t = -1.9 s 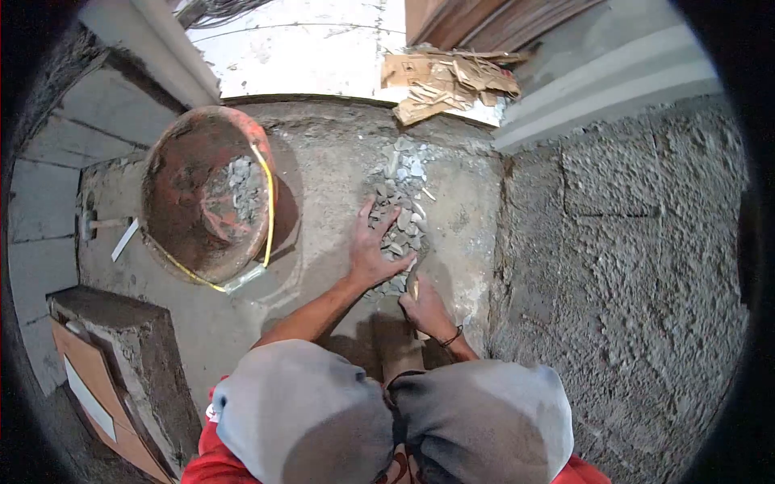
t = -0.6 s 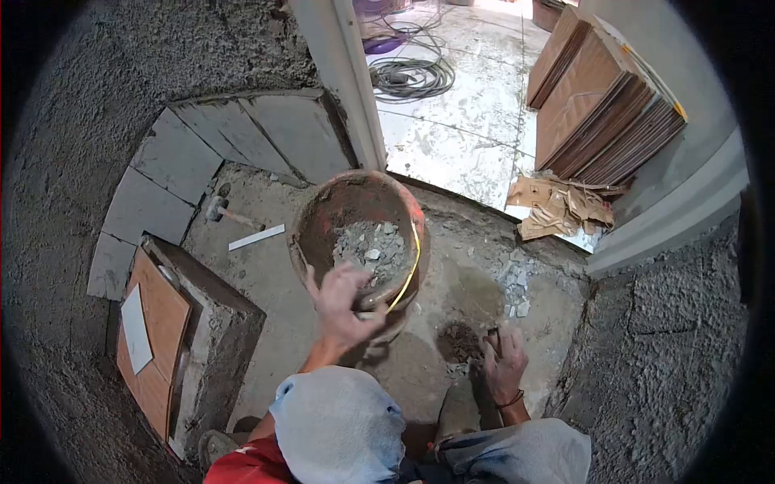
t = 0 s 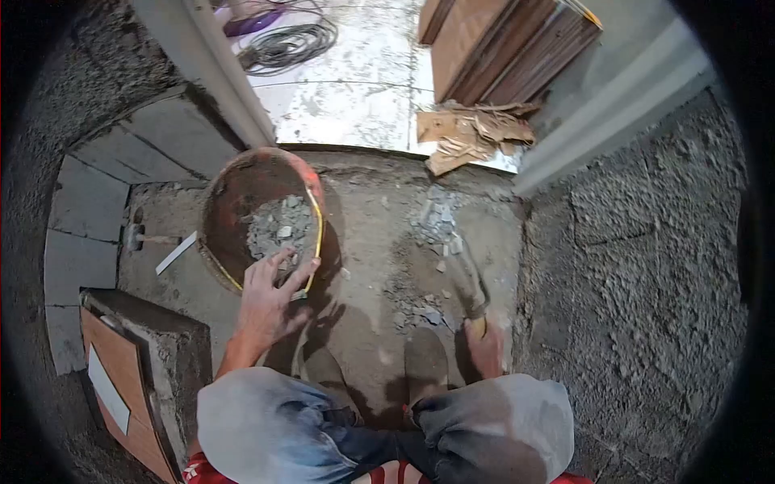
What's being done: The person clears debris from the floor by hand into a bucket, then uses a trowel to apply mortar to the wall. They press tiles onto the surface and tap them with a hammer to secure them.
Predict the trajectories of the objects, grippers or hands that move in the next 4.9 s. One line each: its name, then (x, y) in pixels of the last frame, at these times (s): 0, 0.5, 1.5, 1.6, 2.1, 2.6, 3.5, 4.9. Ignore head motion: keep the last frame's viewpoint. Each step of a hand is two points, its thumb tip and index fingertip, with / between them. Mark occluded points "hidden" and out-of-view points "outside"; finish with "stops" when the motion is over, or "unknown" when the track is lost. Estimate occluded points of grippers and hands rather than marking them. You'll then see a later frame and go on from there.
pointed trowel with wooden handle: (467, 284) (466, 211) (486, 236) (478, 237) (447, 273) (360, 261) (425, 246) (439, 301)
handful of tile and mortar rubble: (435, 220) (435, 220) (439, 221) (441, 218) (445, 225) (313, 207) (276, 232) (276, 232)
handful of tile and mortar rubble: (419, 309) (419, 309) (419, 309) (419, 309) (419, 309) (419, 309) hidden (416, 274)
left hand: (312, 313)/(304, 262) (233, 241)/(227, 252) (438, 237)/(429, 199) (438, 226)/(425, 190) (458, 235)/(450, 201) (352, 197)/(320, 164) (376, 273)/(354, 236) (383, 301)/(378, 242)
right hand: (469, 324)/(482, 309) (479, 251)/(491, 249) (476, 274)/(486, 276) (469, 270)/(481, 269) (445, 285)/(447, 292) (373, 285)/(380, 277) (415, 280)/(428, 278) (461, 326)/(474, 321)

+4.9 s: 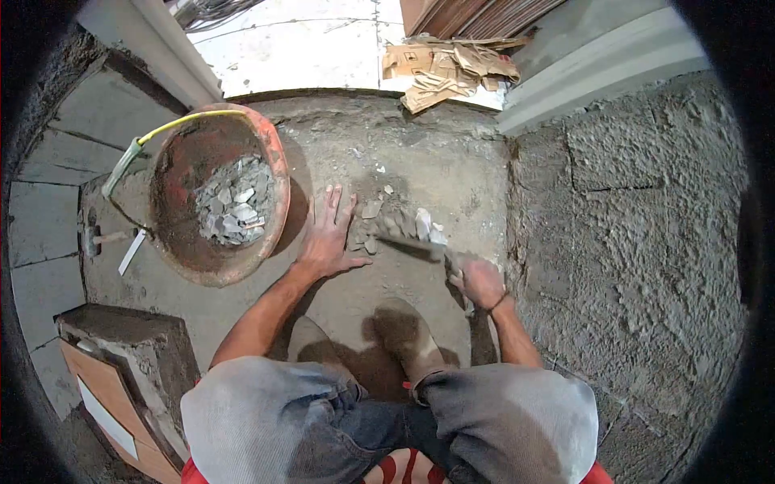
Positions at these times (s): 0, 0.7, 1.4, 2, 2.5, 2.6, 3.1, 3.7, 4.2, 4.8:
pointed trowel with wooden handle: (426, 252) (448, 234) (395, 240) (399, 242) (401, 204) (399, 222) (417, 270) (444, 228) (317, 222) (431, 236)
handful of tile and mortar rubble: (397, 224) (406, 215) (369, 183) (231, 200) (231, 200) (231, 200) (231, 200) (231, 200) hidden hidden
left hand: (367, 260)/(354, 194) (400, 230)/(387, 174) (395, 191)/(367, 152) (231, 229)/(203, 213) (369, 265)/(331, 221) (371, 251)/(340, 205) (347, 220)/(345, 186) (383, 220)/(358, 172) (294, 172)/(250, 127) (147, 184)/(159, 184)
right hand: (453, 278)/(466, 271) (456, 254)/(463, 257) (381, 267)/(386, 269) (419, 274)/(422, 260) (409, 253)/(420, 251) (414, 257)/(428, 255) (446, 288)/(457, 280) (438, 257)/(438, 270) (344, 262)/(348, 258) (468, 268)/(473, 256)

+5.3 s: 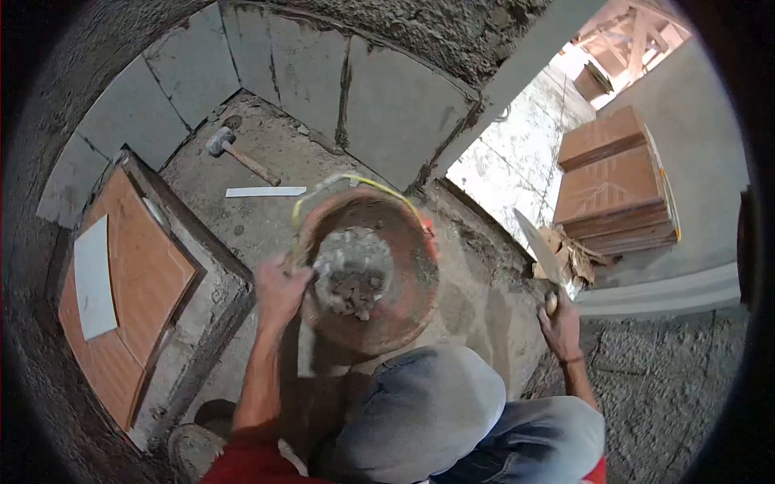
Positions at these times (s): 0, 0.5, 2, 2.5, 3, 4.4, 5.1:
orange bucket with yellow handle: (366, 269) (316, 319) (282, 424) (298, 368) (304, 236) (295, 234) (295, 234)
pointed trowel with wooden handle: (544, 260) (417, 264) hidden (421, 274) (437, 279) (361, 162) (328, 146)
claw hammer: (345, 277) (345, 277) (116, 352) (133, 331) stops
left hand: (302, 271)/(292, 256) (249, 327)/(235, 336) outside (239, 422)/(227, 441) (247, 268)/(246, 273) (375, 259)/(367, 210) (252, 191)/(241, 184)
right hand: (542, 306)/(555, 288) (413, 253)/(420, 243) (127, 333)/(127, 325) (325, 203)/(328, 197) (459, 304)/(466, 286) (382, 197)/(394, 192) (340, 181)/(345, 176)

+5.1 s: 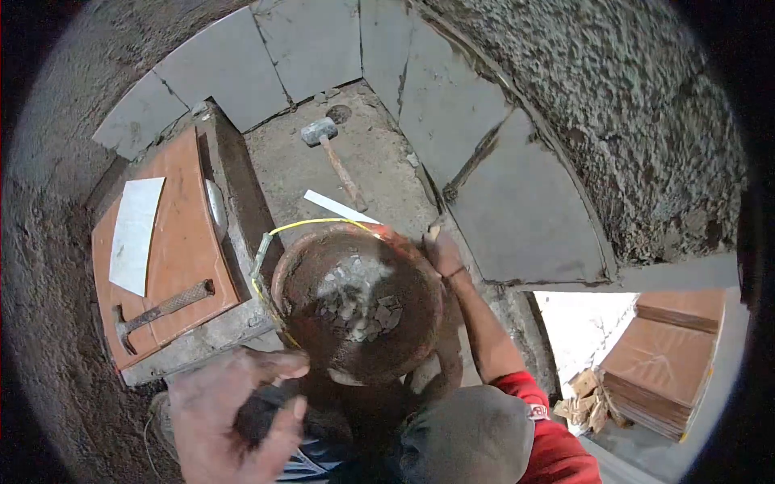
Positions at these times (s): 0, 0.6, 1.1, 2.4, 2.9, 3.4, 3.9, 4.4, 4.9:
pointed trowel with wooden handle: (432, 206) (432, 204) (420, 196) (460, 306) (417, 222) (443, 317) (450, 276) (409, 199) (407, 190)
left hand: (310, 404)/(299, 369) (365, 430)/(338, 380) (335, 421)/(316, 373) (315, 410)/(264, 346) (334, 402)/(276, 346) (312, 427)/(264, 361) (330, 418)/(287, 354) (334, 393)/(275, 343) (294, 409)/(267, 347)
right hand: (428, 239)/(436, 234) (419, 247)/(431, 239) (422, 230)/(433, 225) (464, 312)/(461, 312) (434, 259)/(434, 259) (486, 336)/(488, 317) (463, 319)/(467, 303) (416, 223)/(417, 229) (416, 217)/(425, 211)

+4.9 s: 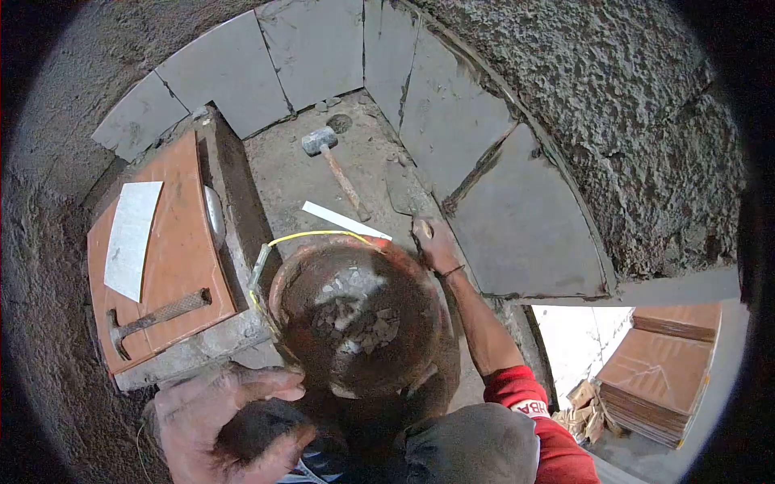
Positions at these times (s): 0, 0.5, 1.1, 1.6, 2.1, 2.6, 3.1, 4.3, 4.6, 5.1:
pointed trowel with wooden handle: (407, 203) (394, 239) (410, 207) (422, 212) (427, 292) (481, 365) (462, 211) (461, 142) (489, 179) (513, 213)
left hand: (299, 428)/(270, 366) (320, 446)/(297, 389) (334, 428)/(296, 368) (322, 443)/(297, 388) (337, 447)/(310, 390) (246, 396)/(222, 336) outside (216, 135)/(213, 142) (221, 135)/(220, 140) (219, 140)/(218, 144)
right hand: (415, 229)/(424, 224) (417, 259)/(419, 260) (411, 221)/(411, 227) (430, 247)/(440, 237) (468, 341)/(470, 325) (492, 413)/(502, 399) (450, 271)/(465, 256) (435, 186)/(456, 181) (465, 241)/(477, 232) (483, 268)/(500, 257)

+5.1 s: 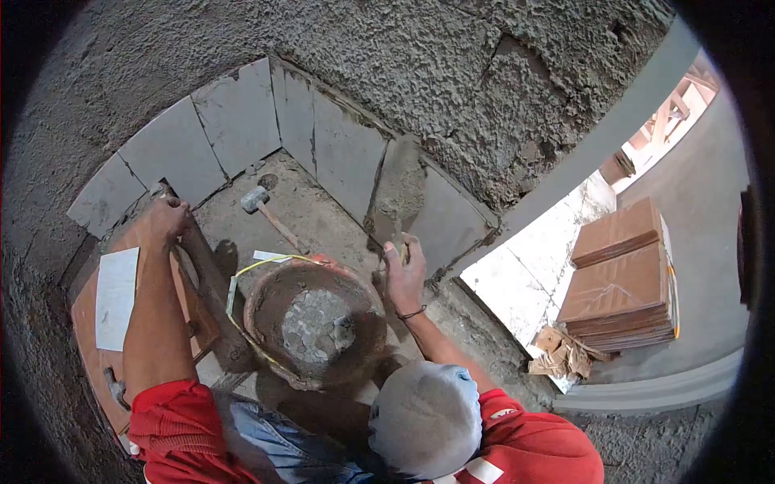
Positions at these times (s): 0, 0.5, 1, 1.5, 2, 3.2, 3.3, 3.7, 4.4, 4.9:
pointed trowel with wooden handle: (398, 200) (456, 293) (488, 300) (422, 328) (434, 311) (519, 283) (508, 289) (450, 328) (432, 329) (384, 271)
right hand: (389, 242)/(401, 234) (447, 335)/(454, 328) (475, 341)/(481, 339) (432, 351)/(426, 359) (439, 334)/(432, 339) (505, 328)/(517, 323) (498, 332)/(508, 327) (456, 352)/(465, 344) (440, 363)/(447, 360) (388, 293)/(391, 293)

